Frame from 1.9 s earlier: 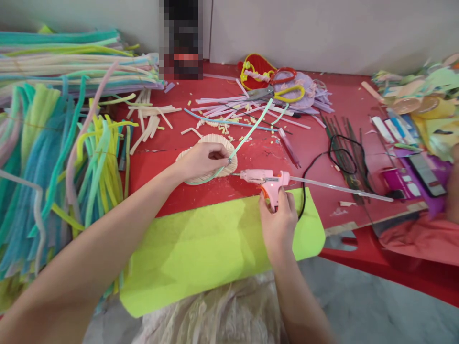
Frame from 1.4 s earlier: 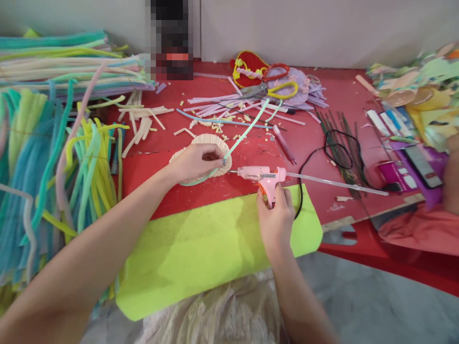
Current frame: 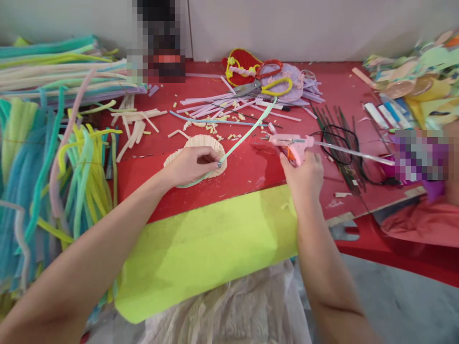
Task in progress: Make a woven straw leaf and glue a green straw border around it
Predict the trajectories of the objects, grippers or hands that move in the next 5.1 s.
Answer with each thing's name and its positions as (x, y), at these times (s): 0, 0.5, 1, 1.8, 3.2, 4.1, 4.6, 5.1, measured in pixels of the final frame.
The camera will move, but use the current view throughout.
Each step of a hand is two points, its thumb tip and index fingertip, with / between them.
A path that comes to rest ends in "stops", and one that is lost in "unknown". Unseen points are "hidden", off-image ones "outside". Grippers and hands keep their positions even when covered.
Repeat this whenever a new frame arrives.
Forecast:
light green border straw: (242, 140) (234, 163) (226, 172) (227, 175) (229, 174) (230, 171) (230, 170) (232, 165)
left hand: (219, 166)/(219, 165) (218, 167)/(222, 166) (203, 182)/(203, 175) (201, 178)/(206, 173) (202, 179)/(217, 174) (201, 182)/(220, 172) stops
right hand: (282, 155)/(296, 155) (240, 162)/(235, 155) (235, 174)/(232, 170) (235, 178)/(225, 175) (237, 177)/(225, 177) (238, 174)/(226, 173) (237, 171)/(227, 172) (238, 169)/(228, 169)

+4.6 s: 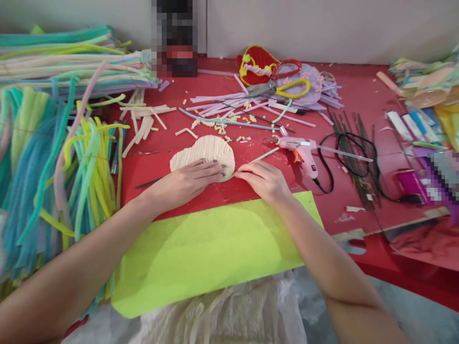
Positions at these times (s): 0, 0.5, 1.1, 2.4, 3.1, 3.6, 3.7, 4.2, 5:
light green border straw: (237, 175) (239, 169) (242, 164) stops
left hand: (206, 184)/(227, 176) (207, 185)/(227, 175) (208, 183)/(228, 176) (207, 186)/(228, 175) (208, 183)/(228, 176) (207, 184)/(226, 175) (208, 184)/(223, 167) stops

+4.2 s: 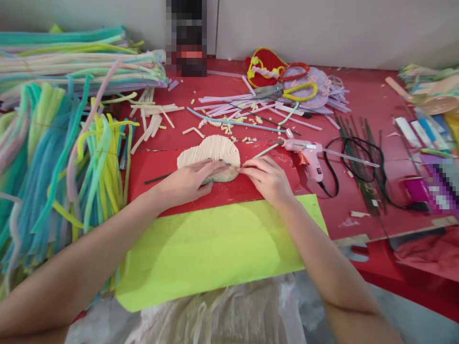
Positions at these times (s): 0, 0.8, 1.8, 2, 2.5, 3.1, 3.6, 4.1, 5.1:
light green border straw: (244, 166) (247, 166) (253, 173) (254, 176) (256, 178) (248, 192) (237, 201) (230, 195) (232, 197)
left hand: (211, 182)/(225, 164) (210, 182)/(226, 165) (200, 186)/(200, 143) (204, 183)/(201, 136) (200, 164)/(186, 155) (195, 155)/(192, 144) (199, 150)/(206, 142) (205, 137)/(214, 126) (210, 182)/(210, 185)
right hand: (247, 172)/(236, 171) (248, 171)/(236, 172) (250, 176)/(237, 172) (253, 175)/(242, 170) (253, 174)/(245, 166) (242, 187)/(239, 178) (234, 194)/(232, 194) (228, 191)/(228, 190) (296, 164)/(294, 159)

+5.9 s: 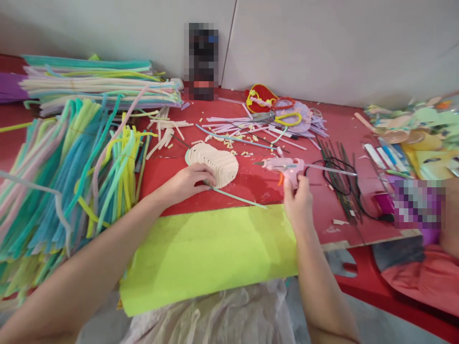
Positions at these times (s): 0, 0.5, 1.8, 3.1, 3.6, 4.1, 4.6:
pink hot glue gun: (288, 168) (255, 188) (255, 188) (260, 188) (263, 187) (266, 187) (268, 186)
right hand: (286, 180)/(290, 177) (250, 200)/(264, 191) (250, 200)/(263, 192) (257, 201)/(267, 193) (260, 200)/(270, 193) (262, 198)/(272, 192) (265, 199)/(274, 192)

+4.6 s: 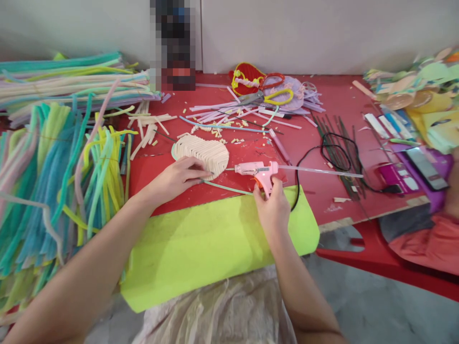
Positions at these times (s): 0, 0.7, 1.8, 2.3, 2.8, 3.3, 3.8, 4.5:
pink hot glue gun: (260, 172) (263, 168) (282, 140) stops
light green border straw: (228, 188) (228, 188) (228, 189) (224, 194) (217, 203) (214, 196) (217, 189) (221, 181)
left hand: (203, 180)/(213, 177) (203, 179)/(213, 176) (170, 159)/(175, 154) (173, 163)/(178, 154) (196, 176)/(202, 175) (204, 185)/(209, 184) (204, 184)/(210, 185) (204, 180)/(210, 184)
right hand: (258, 186)/(268, 178) (258, 181)/(269, 174) (235, 138)/(235, 139) (222, 145)/(222, 144) (220, 179)/(222, 178) (228, 202)/(225, 203) (235, 193)/(230, 195) (237, 182)/(226, 184)

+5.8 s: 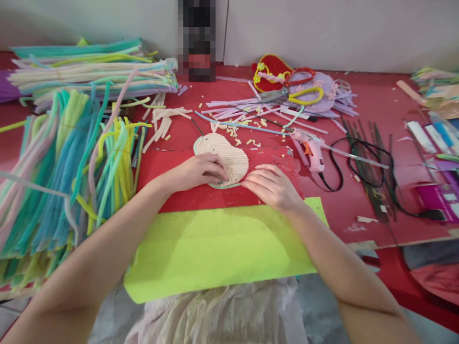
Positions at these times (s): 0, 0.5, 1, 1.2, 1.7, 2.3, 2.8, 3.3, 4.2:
left hand: (222, 179)/(227, 181) (221, 180)/(226, 183) (223, 180)/(227, 184) (225, 180)/(227, 183) (226, 181)/(229, 182) (231, 180)/(235, 181) stops
right hand: (250, 187)/(240, 186) (249, 186)/(241, 185) (249, 186)/(240, 186) (249, 187)/(240, 185) (249, 185)/(240, 186) (249, 185)/(238, 185) (252, 182)/(244, 180) (250, 180)/(247, 179) (249, 177)/(244, 173)

